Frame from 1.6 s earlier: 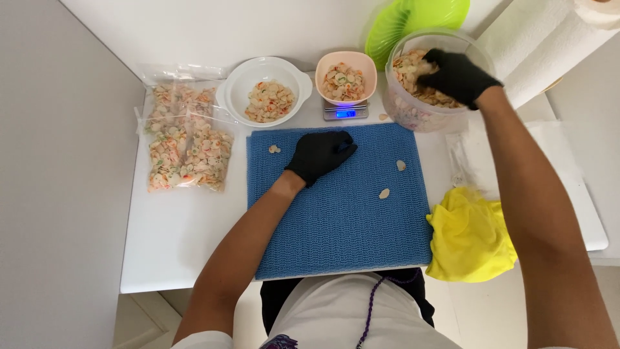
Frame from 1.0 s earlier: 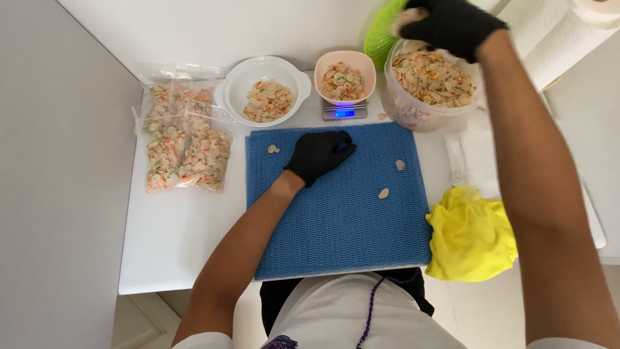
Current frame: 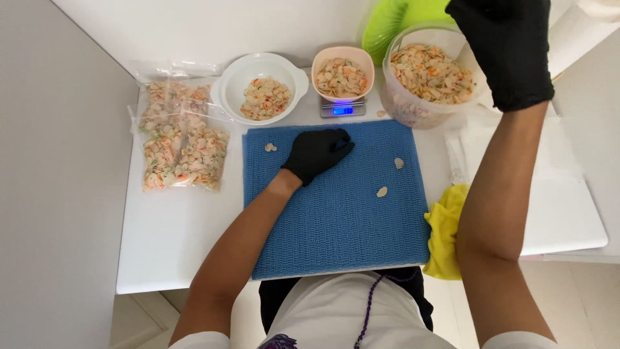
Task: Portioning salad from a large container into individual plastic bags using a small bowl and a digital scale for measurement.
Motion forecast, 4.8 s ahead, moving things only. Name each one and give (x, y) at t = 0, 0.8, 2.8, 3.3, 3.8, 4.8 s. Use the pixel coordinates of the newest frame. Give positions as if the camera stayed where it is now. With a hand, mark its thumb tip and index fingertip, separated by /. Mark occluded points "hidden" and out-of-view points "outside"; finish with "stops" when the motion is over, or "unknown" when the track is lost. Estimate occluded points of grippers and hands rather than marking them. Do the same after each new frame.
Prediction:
clear plastic bag: (535, 150) (535, 150) (535, 150) (535, 150) (535, 150) (518, 152)
left hand: (352, 144)/(349, 139) (352, 144)/(349, 140) (354, 141)/(350, 136) (357, 140)/(353, 136) (355, 141)/(350, 139) (337, 125)/(326, 110)

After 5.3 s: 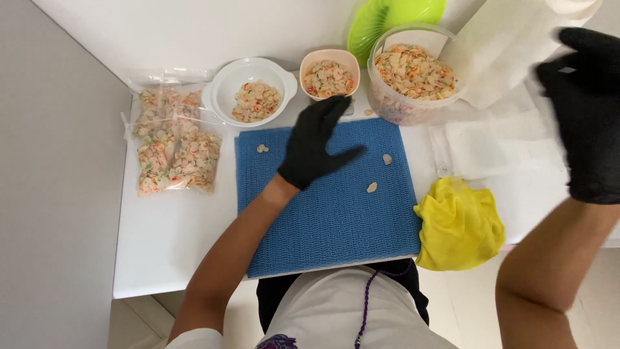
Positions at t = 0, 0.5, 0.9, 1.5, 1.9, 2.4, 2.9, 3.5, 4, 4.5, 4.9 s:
small pink bowl: (329, 75) (329, 75) (329, 75) (329, 75) (329, 75) (329, 75) (329, 75) (329, 75) (329, 75) (328, 73) (328, 114)
clear plastic bag: (518, 87) (351, 114) (346, 110) (347, 113) (321, 149) (307, 133) (310, 111) (325, 97) (382, 57) (392, 47) (390, 54)
left hand: (364, 147)/(346, 101) (391, 141)/(337, 63) (378, 142)/(337, 64) (363, 146)/(338, 103) (333, 136)/(326, 48) (320, 119)/(354, 82) (299, 137)/(338, 86) (344, 107)/(326, 57) (323, 90)/(321, 73) (314, 103)/(324, 96) (308, 148)/(320, 144)
right hand: (537, 71)/(555, 38) (357, 89)/(359, 55) (361, 91)/(364, 74) (377, 89)/(355, 92) (320, 107)/(331, 104) (331, 87)/(344, 89) (345, 73)/(347, 47) (325, 98)/(343, 2) (369, 48)/(384, 6) (367, 51)/outside (361, 59)/(366, 16)

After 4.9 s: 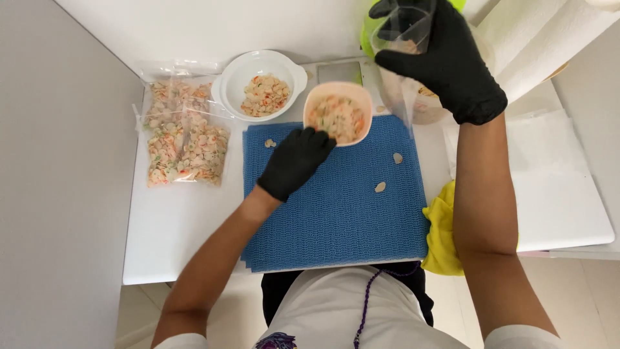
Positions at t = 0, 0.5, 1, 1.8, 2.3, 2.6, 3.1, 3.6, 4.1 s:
small pink bowl: (338, 113) (328, 127) (323, 129) stops
clear plastic bag: (404, 56) (360, 86) (350, 100) (347, 111) (346, 112) (346, 111) (348, 111) (352, 109) (353, 108)
left hand: (317, 147)/(330, 142) (318, 155)/(323, 153) (319, 157)/(322, 155) (313, 132)/(312, 129) (316, 133)/(316, 127) (311, 128)/(315, 122) (327, 105)/(331, 97) (329, 135)/(327, 122) (327, 106)/(334, 99)
right hand: (375, 57)/(382, 12) (332, 104)/(331, 43) (329, 124)/(336, 58) (328, 135)/(335, 79) (326, 138)/(336, 80) (328, 138)/(336, 79) (330, 137)/(337, 80) (331, 134)/(340, 75) (332, 134)/(341, 76)

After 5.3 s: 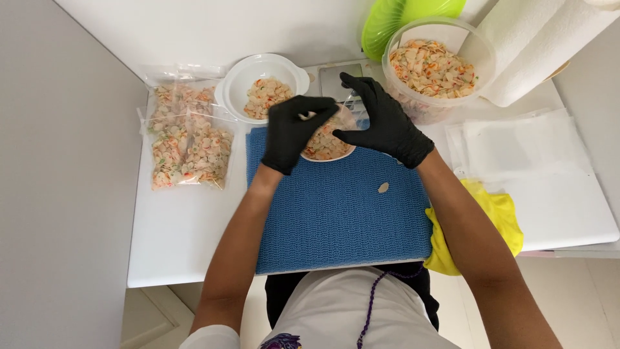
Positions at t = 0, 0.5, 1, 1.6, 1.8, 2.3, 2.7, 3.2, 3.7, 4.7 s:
left hand: (334, 109)/(333, 97) (333, 132)/(331, 122) (331, 106)/(326, 96) (334, 131)/(329, 119) (329, 133)/(326, 130) (322, 118)/(323, 111) (321, 108)/(326, 95) (326, 126)/(327, 111) (321, 101)/(322, 88) (324, 126)/(318, 122)

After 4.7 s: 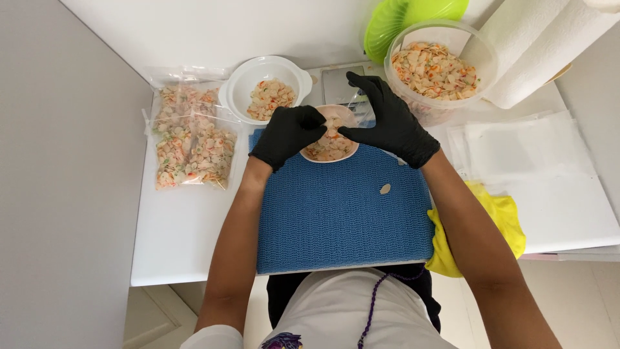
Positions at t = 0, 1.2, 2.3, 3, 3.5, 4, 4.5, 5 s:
clear plastic bag: (359, 109) (382, 98) (356, 113) (356, 112) (360, 109) (355, 113) stops
left hand: (326, 127)/(321, 123) (327, 114)/(323, 96) (333, 105)/(340, 95) (328, 123)/(324, 115) (329, 94)/(325, 80) (329, 135)/(326, 132) (340, 109)/(346, 103) (326, 136)/(324, 128)
right hand: (340, 130)/(348, 76) (362, 108)/(381, 52) (335, 133)/(344, 81) stops

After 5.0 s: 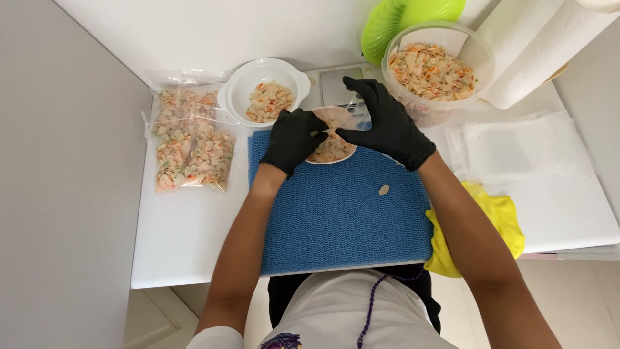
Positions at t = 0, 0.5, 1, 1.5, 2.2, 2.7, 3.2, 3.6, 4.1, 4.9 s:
left hand: (325, 137)/(323, 129) (324, 132)/(323, 124) (335, 112)/(345, 103) (326, 126)/(321, 122) (334, 108)/(338, 102) (332, 139)/(325, 127) (322, 144)/(325, 135) (322, 137)/(321, 121) (334, 108)/(328, 100) (331, 132)/(331, 124)

